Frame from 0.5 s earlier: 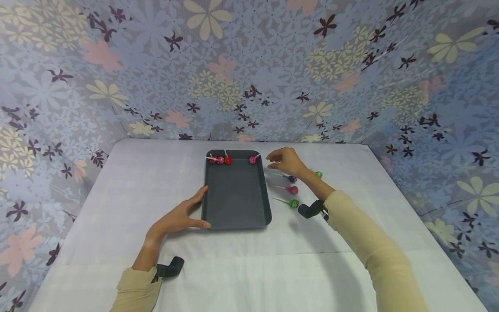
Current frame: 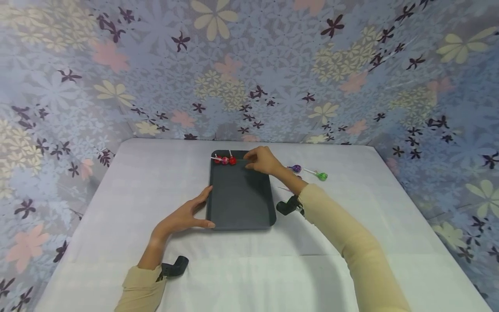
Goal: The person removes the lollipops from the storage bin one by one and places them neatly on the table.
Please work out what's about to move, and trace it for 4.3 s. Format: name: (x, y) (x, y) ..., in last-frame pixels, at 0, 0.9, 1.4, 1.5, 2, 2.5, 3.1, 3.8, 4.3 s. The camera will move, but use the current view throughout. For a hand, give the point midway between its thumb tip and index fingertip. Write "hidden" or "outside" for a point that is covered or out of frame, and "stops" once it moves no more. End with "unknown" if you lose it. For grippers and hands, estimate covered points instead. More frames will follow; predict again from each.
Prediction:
red lollipop: (232, 160) (231, 160) (230, 161) (231, 161) (242, 160) (259, 163) (299, 177) (322, 185) (320, 185)
right hand: (252, 163) (236, 160) (235, 161) (236, 160) (245, 161) (267, 165) (303, 178) (327, 185) (325, 184)

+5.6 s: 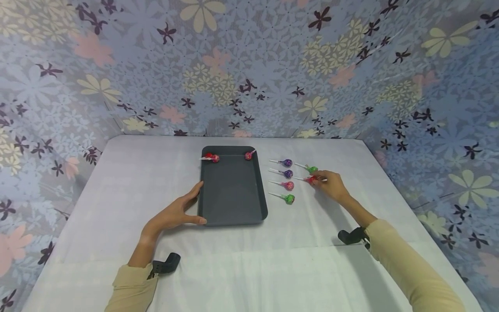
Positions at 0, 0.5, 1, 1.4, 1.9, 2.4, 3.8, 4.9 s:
pink lollipop: (249, 155) (249, 155) (249, 155) (249, 155) (249, 155) (249, 155) hidden (284, 161)
right hand: (317, 178) (318, 178) (319, 178) (318, 178) (313, 168) (276, 163) (250, 163) (286, 160)

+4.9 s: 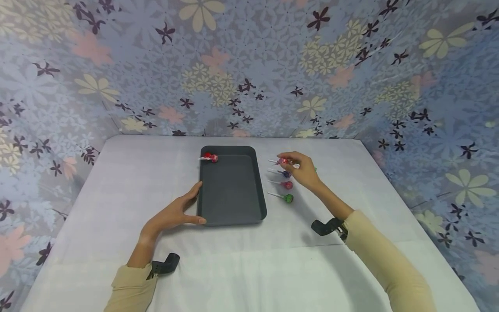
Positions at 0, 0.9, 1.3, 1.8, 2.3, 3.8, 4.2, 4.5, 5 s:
pink lollipop: (283, 161) (315, 187) (312, 191) stops
right hand: (285, 160) (321, 185) (318, 188) (320, 189) (319, 181) (236, 155) (220, 155) stops

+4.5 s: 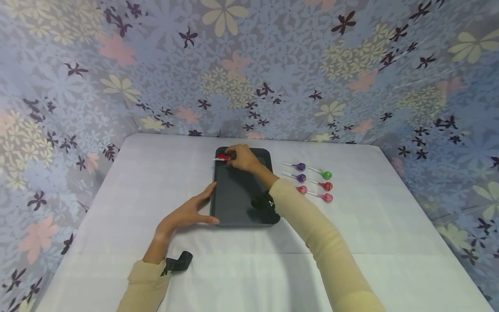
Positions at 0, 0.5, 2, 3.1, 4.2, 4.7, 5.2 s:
pink lollipop: (228, 159) (227, 159) (278, 177) (329, 207) stops
right hand: (233, 157) (233, 158) (283, 178) (333, 206) stops

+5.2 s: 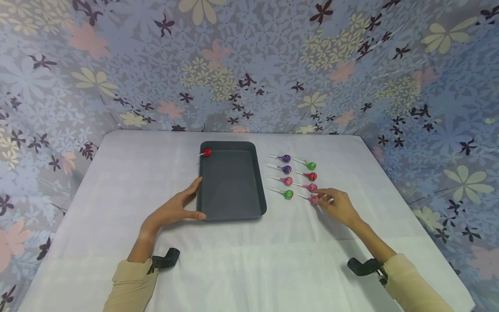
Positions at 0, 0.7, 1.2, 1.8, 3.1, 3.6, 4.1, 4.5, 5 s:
red lollipop: (207, 153) (207, 153) (207, 153) (207, 153) (215, 151) (239, 165) (278, 182) (300, 200) (298, 203)
right hand: (320, 195) (292, 176) (245, 158) (218, 150) (220, 153) (243, 165) (281, 184) (304, 201) (304, 204)

